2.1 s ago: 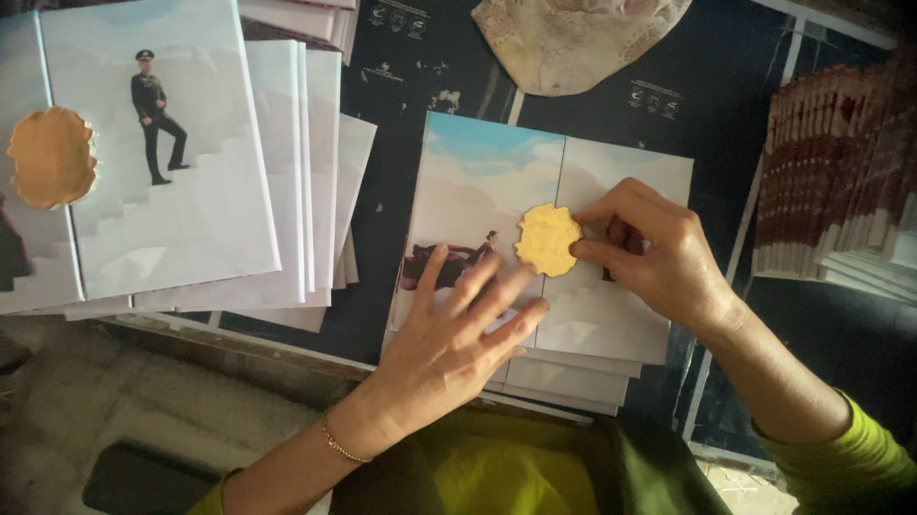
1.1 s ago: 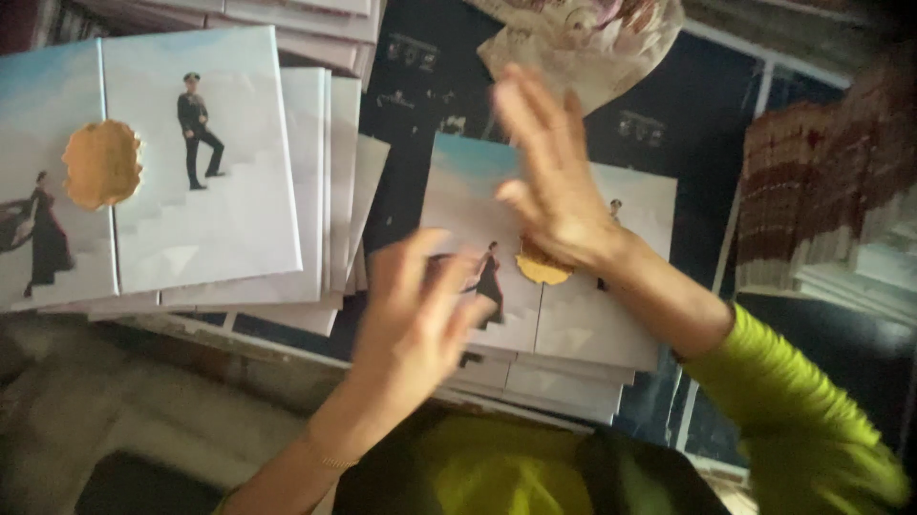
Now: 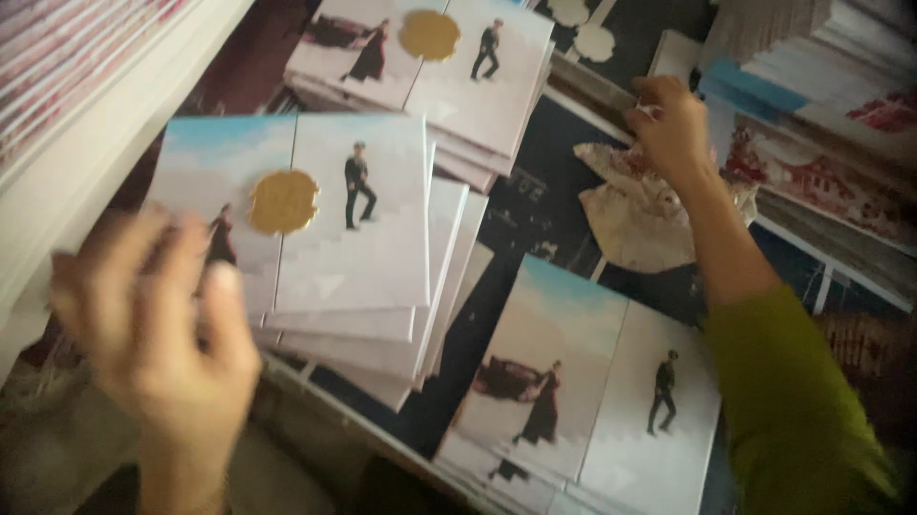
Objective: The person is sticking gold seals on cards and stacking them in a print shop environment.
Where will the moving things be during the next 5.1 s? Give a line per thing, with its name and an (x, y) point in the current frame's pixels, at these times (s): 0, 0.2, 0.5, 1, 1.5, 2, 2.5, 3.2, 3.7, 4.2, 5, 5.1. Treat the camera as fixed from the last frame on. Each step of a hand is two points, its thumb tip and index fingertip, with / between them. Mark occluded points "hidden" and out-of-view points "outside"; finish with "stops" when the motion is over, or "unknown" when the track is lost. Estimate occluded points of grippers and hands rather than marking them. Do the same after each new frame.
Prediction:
printed couple card: (599, 398) (599, 398) (599, 398) (599, 398) (599, 398) (599, 398) (599, 398) (599, 398) (616, 398) (473, 284) (310, 243) (310, 242)
gold seal: (595, 43) (595, 43) (601, 67) (647, 138) (655, 387) (641, 394) (632, 401) (629, 417) (624, 400) (496, 294) (313, 222) (314, 222)
left hand: (192, 270)/(162, 233) (275, 266)/(261, 234) (263, 270)/(257, 249) (573, 470)/(597, 438) (598, 484)/(617, 465) (604, 490)/(617, 468) (607, 483)/(612, 469) (603, 491)/(612, 472) (528, 412)/(506, 372) (315, 345)/(308, 278) (376, 299)/(363, 238) (376, 299)/(365, 239)
right hand: (632, 114)/(641, 80) (615, 88)/(617, 44) (603, 105)/(618, 70) (677, 139)/(678, 139) (673, 386)/(672, 365) (658, 396)/(658, 377) (646, 398)/(656, 390) (581, 346)/(583, 297) (744, 381)/(787, 330) (706, 245)/(728, 201) (593, 42)/outside (591, 42)/(583, 13)

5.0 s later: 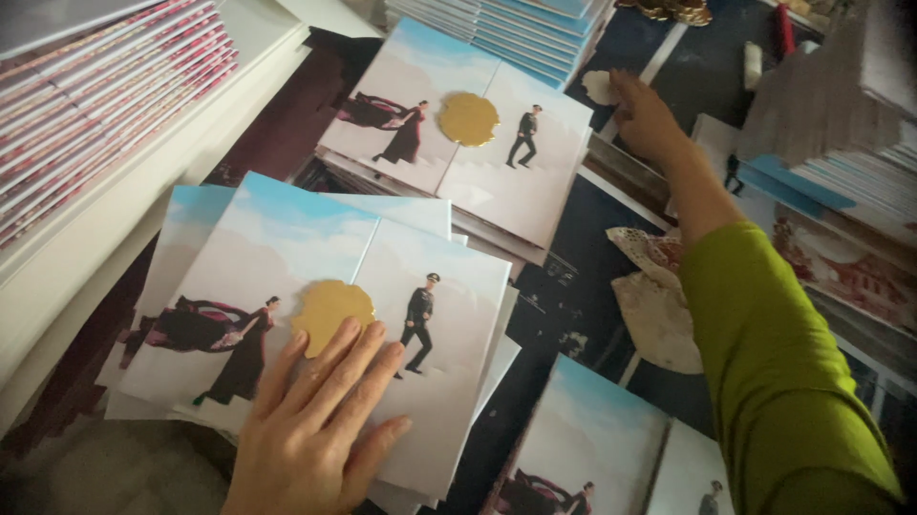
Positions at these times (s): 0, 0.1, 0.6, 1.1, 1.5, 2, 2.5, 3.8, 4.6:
printed couple card: (327, 332) (327, 331) (321, 320) (312, 301) (312, 301) (312, 301) (312, 301) (312, 301) hidden
printed couple card: (638, 465) (638, 465) (638, 465) (638, 465) (638, 465) (638, 465) (638, 465) (637, 494) (271, 306)
gold seal: (332, 316) (334, 315) (327, 312) (319, 297) (319, 297) (319, 297) (319, 297) (319, 297) hidden
gold seal: (599, 87) (598, 92) (619, 135) (704, 422) (681, 514) outside (664, 514) outside (270, 297)
gold seal: hidden hidden hidden hidden hidden hidden hidden (640, 224) (600, 144)
left hand: (399, 420)/(388, 351) (400, 418)/(390, 352) (403, 422)/(398, 363) outside outside outside outside outside/(529, 473) (229, 383)/(208, 345)
right hand: (618, 116)/(610, 74) (617, 116)/(609, 87) (646, 157)/(647, 154) (724, 416)/(716, 402) (705, 504)/(695, 476) (691, 507)/(682, 480) (682, 503)/(688, 494) (766, 504)/(789, 434) (621, 178)/(614, 133)

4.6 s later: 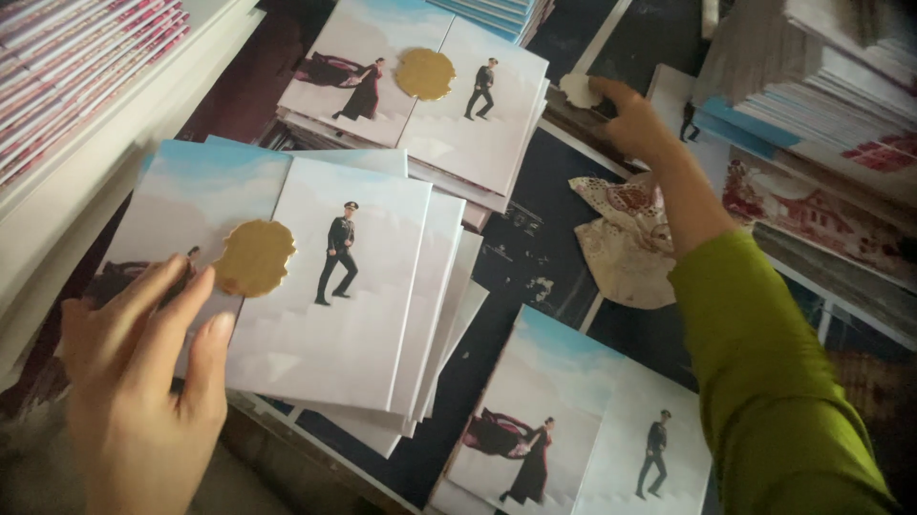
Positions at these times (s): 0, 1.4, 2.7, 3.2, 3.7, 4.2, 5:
printed couple card: (595, 436) (595, 436) (595, 436) (605, 416) (545, 349) (208, 264) (249, 258)
gold seal: (580, 90) (640, 429) (667, 463) (624, 432) (576, 397) (201, 255) (248, 245)
gold seal: hidden hidden hidden hidden (586, 95) (586, 95) (646, 219)
left hand: (228, 318)/(206, 281) outside/(611, 501) outside/(606, 506) (516, 442)/(494, 394) (343, 440)/(338, 359) (118, 329)/(42, 280) (447, 451)/(447, 428)
right hand: (603, 129)/(595, 82) (660, 424)/(655, 397) (632, 389)/(682, 331) (725, 412)/(756, 354) (734, 407)/(773, 329) (605, 134)/(606, 84) (662, 228)/(661, 212)

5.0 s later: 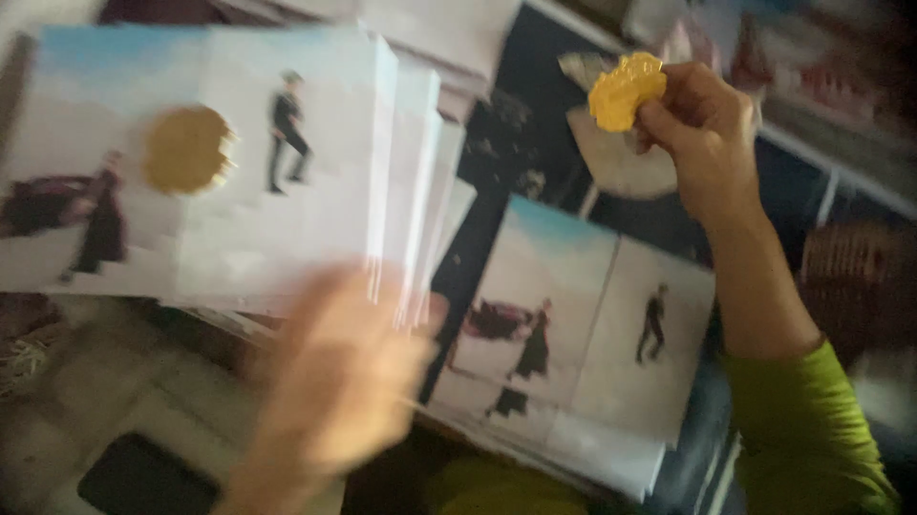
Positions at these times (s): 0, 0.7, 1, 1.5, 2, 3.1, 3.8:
printed couple card: (592, 323) (592, 323) (592, 323) (592, 323) (592, 323) (570, 328) (245, 156)
gold seal: (628, 92) (612, 324) (606, 326) (600, 323) (607, 331) (571, 338) (208, 192)
left hand: (419, 337)/(414, 311) (571, 418)/(588, 390) (571, 415)/(586, 391) (567, 410)/(584, 388) (557, 412)/(581, 393) (484, 340)/(455, 309) outside
right hand: (646, 105)/(645, 88) (633, 325)/(635, 299) (625, 326)/(626, 300) (618, 332)/(620, 303) (591, 278)/(638, 205) (685, 291)/(718, 247) (657, 211)/(649, 172)

